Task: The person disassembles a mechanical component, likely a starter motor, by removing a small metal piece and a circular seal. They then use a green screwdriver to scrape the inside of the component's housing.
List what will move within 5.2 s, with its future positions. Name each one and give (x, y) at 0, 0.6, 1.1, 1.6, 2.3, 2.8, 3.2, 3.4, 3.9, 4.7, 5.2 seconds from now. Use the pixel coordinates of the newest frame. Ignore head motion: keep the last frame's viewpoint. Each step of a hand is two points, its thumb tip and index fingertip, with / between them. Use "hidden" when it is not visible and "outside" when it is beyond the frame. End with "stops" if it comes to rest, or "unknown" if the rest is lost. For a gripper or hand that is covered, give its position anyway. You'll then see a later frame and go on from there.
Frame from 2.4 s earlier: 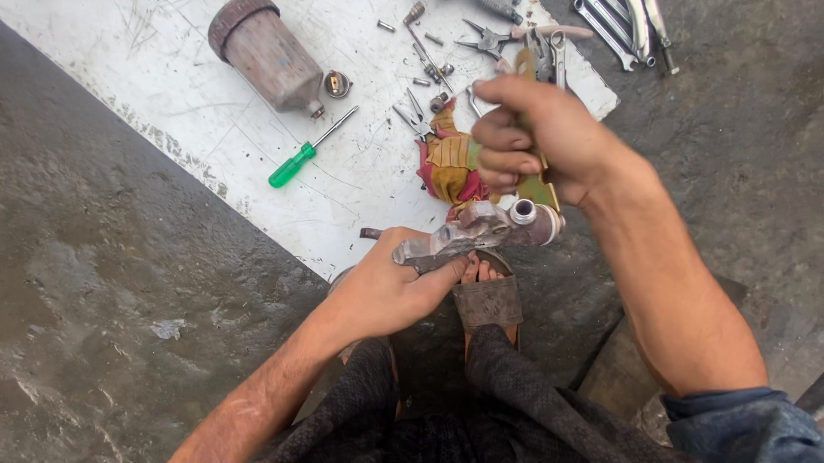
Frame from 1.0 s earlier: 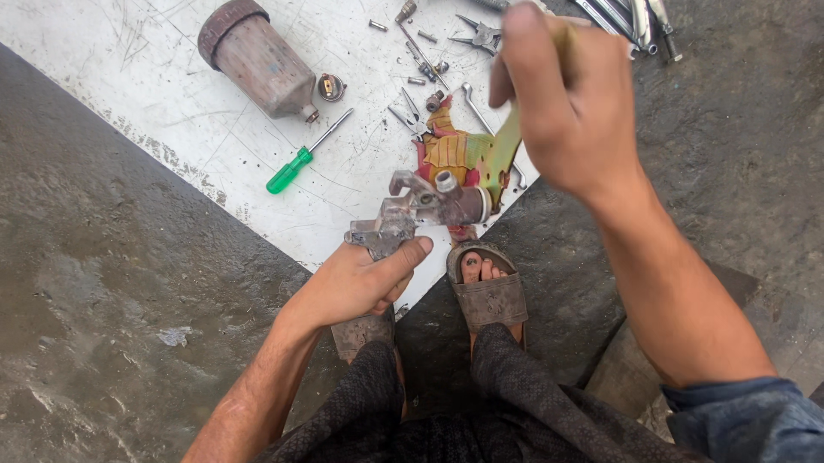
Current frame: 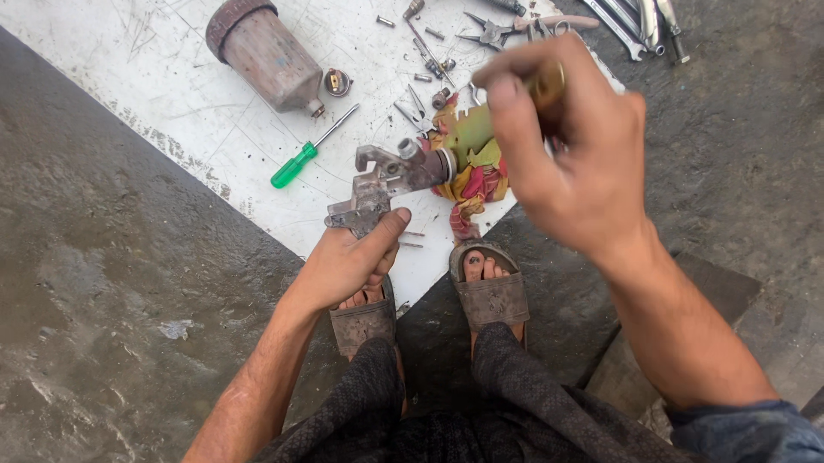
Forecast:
metal spray gun body: (373, 193) (365, 203) (398, 191) (376, 194) (370, 199) (367, 198) (364, 203) (364, 203) (358, 206) (352, 203) (332, 195)
flat gold spanner: (496, 118) (486, 140) (473, 149) (476, 154) (483, 150) (491, 147) (507, 143) (509, 140) (470, 139) (467, 149) (467, 149)
round metal nozzle: (451, 165) (478, 202) (463, 204) (457, 210) (461, 219) (459, 220) (457, 223) (457, 224) (455, 228) (448, 219) (458, 216)
black circular seal ring: (444, 166) (474, 202) (461, 204) (452, 209) (455, 218) (453, 217) (451, 222) (451, 222) (449, 228) (441, 218) (431, 210)
left hand: (406, 214)/(374, 261) (407, 224)/(370, 274) (476, 221)/(462, 198) (457, 229)/(457, 186) (453, 240)/(460, 197) (447, 241)/(463, 195) (442, 244)/(465, 196) (440, 245)/(466, 198) (448, 250)/(462, 208) (442, 244)/(449, 192) (430, 238)/(439, 185)
right hand: (501, 84)/(489, 86) (468, 97)/(468, 127) (460, 106)/(465, 136) (462, 110)/(460, 141) (465, 110)/(465, 141) (476, 107)/(480, 145) (494, 105)/(495, 143) (503, 99)/(494, 147) (454, 133)/(475, 141) (469, 229)/(446, 217) (482, 221)/(445, 206)

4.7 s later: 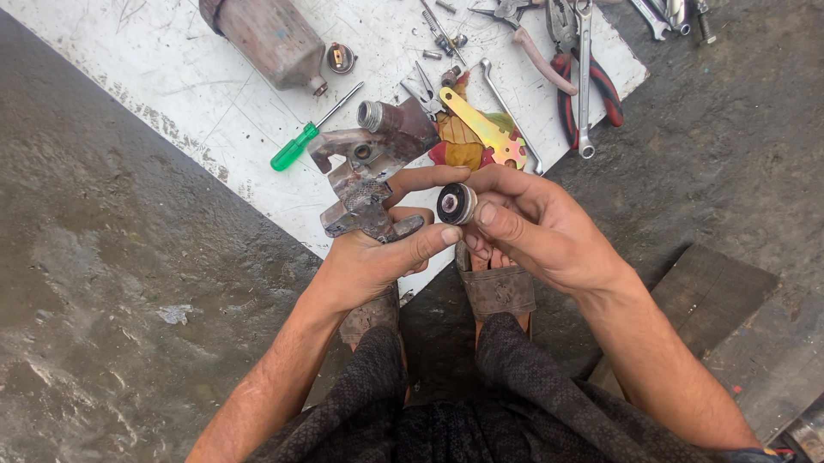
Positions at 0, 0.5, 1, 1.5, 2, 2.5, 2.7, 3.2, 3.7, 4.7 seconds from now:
metal spray gun body: (357, 185) (336, 176) (331, 162) (338, 166) (353, 173) (351, 174) (349, 174) (352, 175) (360, 168) (389, 179)
round metal nozzle: (460, 205) (470, 201) (471, 202) (472, 206) (497, 204) (507, 204) (510, 206) (512, 208) (493, 188) (457, 197)
black circular seal ring: (452, 203) (442, 194) (425, 184) (421, 183) (447, 196) (441, 197) (439, 198) (443, 207) (438, 191) (445, 197)
left hand: (453, 231)/(461, 175) (441, 225)/(451, 167) (412, 213)/(443, 158) (407, 206)/(441, 163) (440, 224)/(460, 168) (429, 225)/(452, 171) (427, 225)/(454, 174) (431, 231)/(457, 186) (446, 214)/(436, 179) (451, 219)/(438, 194)
right hand: (484, 215)/(458, 202) (497, 207)/(457, 190) (497, 212)/(459, 188) (491, 216)/(464, 194) (461, 205)/(449, 206) (459, 203)/(464, 216) (463, 203)/(467, 219) (461, 206)/(482, 229) (505, 208)/(475, 165) (467, 221)/(459, 178)

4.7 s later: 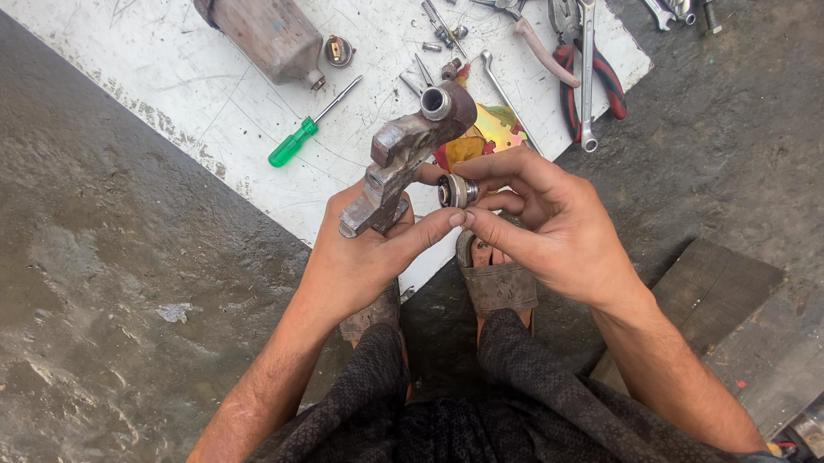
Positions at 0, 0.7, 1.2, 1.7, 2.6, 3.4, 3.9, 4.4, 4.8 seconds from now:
metal spray gun body: (390, 174) (392, 179) (395, 192) (327, 209) (336, 186) (351, 200) (383, 224) (394, 251) (392, 251)
round metal nozzle: (460, 192) (456, 193) (462, 194) (495, 192) (500, 190) (503, 192) (501, 189) stops
black circular seal ring: (447, 192) (449, 193) (461, 195) (494, 192) (500, 189) (503, 192) (501, 189) stops
left hand: (453, 214)/(440, 189) (456, 217)/(433, 210) (467, 228)/(443, 170) (385, 222)/(396, 259) (391, 213)/(394, 255) (393, 237)/(388, 286) (403, 294)/(396, 327) (392, 320)/(384, 355) (394, 320)/(384, 353)
right hand: (470, 216)/(461, 173) (468, 220)/(458, 175) (487, 204)/(473, 169) (524, 206)/(503, 166) (528, 208)/(513, 167) (525, 210)/(520, 169) (529, 211)/(524, 162) (527, 213)/(524, 167) (525, 210)/(519, 167)

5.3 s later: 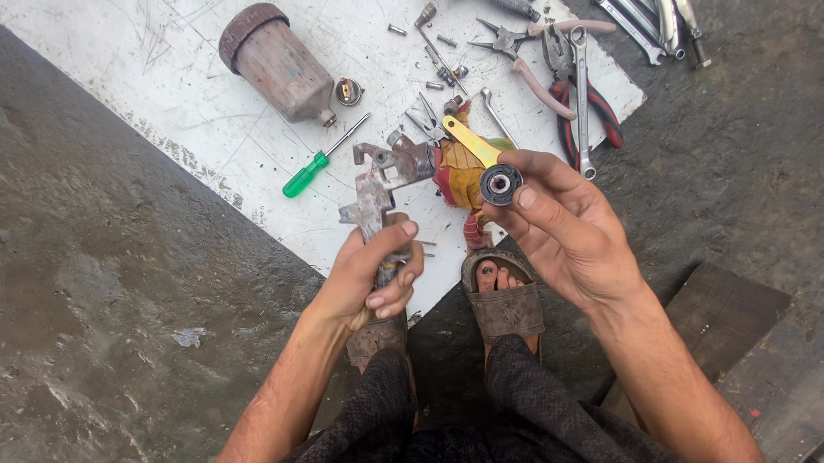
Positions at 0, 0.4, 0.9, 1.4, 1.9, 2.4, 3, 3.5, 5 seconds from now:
metal spray gun body: (373, 195) (356, 160) (373, 158) (319, 157) (340, 168) (355, 178) (359, 186) (326, 178) (290, 168)
round metal nozzle: (501, 184) (492, 165) (482, 173) (485, 144) (463, 115) (466, 107) stops
black circular seal ring: (501, 185) (492, 165) (482, 173) (485, 144) (463, 116) (465, 109) stops
green-handled screwdriver: (319, 159) (319, 159) (319, 159) (319, 159) (319, 159) (319, 159) (319, 159) (319, 159) (390, 250)
left hand: (418, 229)/(406, 266) (374, 191)/(364, 191) (373, 189)/(361, 186) (340, 175)/(340, 206) (362, 188)/(350, 224) (370, 197)/(360, 231) (374, 224)/(385, 220) (346, 215)/(360, 209) (330, 208)/(337, 212)
right hand: (520, 196)/(503, 161) (503, 174)/(499, 149) (491, 182)/(493, 154) (493, 152)/(499, 126) (470, 122)/(463, 104) (516, 145)/(509, 131) (582, 158)/(580, 147) (521, 170)/(518, 162) (397, 258)/(397, 286)

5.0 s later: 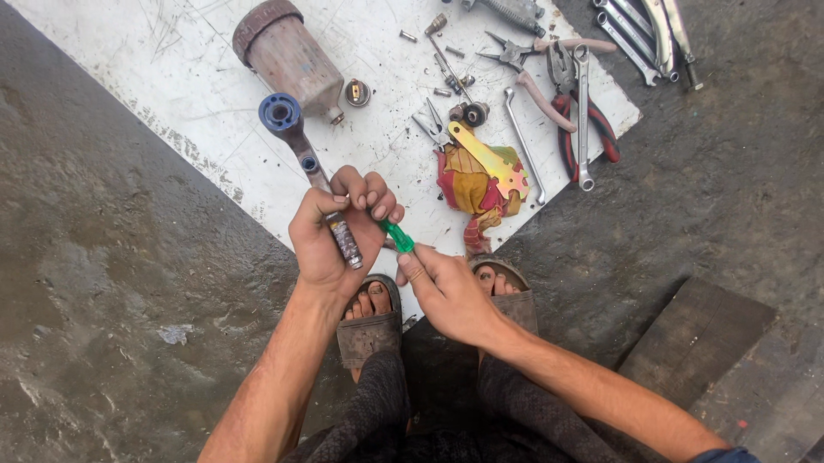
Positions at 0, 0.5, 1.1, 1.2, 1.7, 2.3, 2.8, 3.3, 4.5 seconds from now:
metal spray gun body: (306, 159) (244, 163) (263, 157) (273, 161) (283, 162) (379, 190) (399, 211) (410, 221) (410, 224)
green-handled screwdriver: (404, 243) (384, 215) (409, 201) (418, 208) (417, 213) (547, 229) (620, 178) (550, 229) (543, 226)
left hand: (344, 201)/(349, 205) (289, 189)/(304, 191) (318, 185)/(327, 184) (330, 188)/(335, 191) (339, 191)/(343, 187) (398, 234)/(405, 234) (409, 257)/(411, 259) (414, 260)/(409, 274) (414, 266)/(411, 275)
right hand: (404, 256)/(402, 284) (504, 206)/(465, 221) (475, 225)/(446, 204) (464, 227)/(436, 206) (457, 229)/(429, 211) (530, 174)/(521, 153) (596, 196)/(568, 206) (502, 232)/(480, 212) (499, 229)/(477, 227)

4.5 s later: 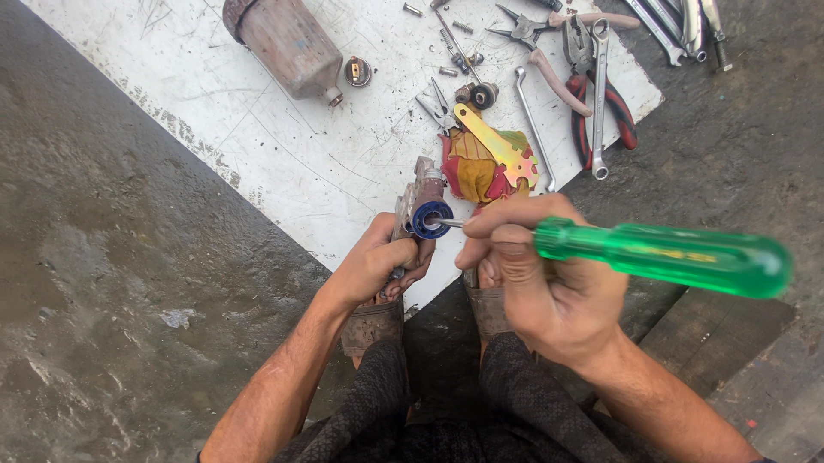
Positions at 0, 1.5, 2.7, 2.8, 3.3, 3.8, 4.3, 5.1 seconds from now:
green-handled screwdriver: (554, 238) (519, 234) (566, 251) (529, 249) (516, 273) (516, 251) (507, 235) (501, 244)
left hand: (414, 260)/(410, 269) (411, 256)/(408, 262) (424, 267)/(425, 266) (426, 267)/(424, 269) (422, 261)/(420, 261) (420, 259)/(417, 258) (409, 262)/(401, 266) (402, 247)/(390, 262)
right hand: (504, 229)/(480, 225) (473, 231)/(445, 219) (510, 225)/(490, 213) (478, 228)/(465, 211) (470, 234)/(460, 223) (467, 216)/(455, 209) (458, 216)/(445, 214) (453, 226)/(441, 210)

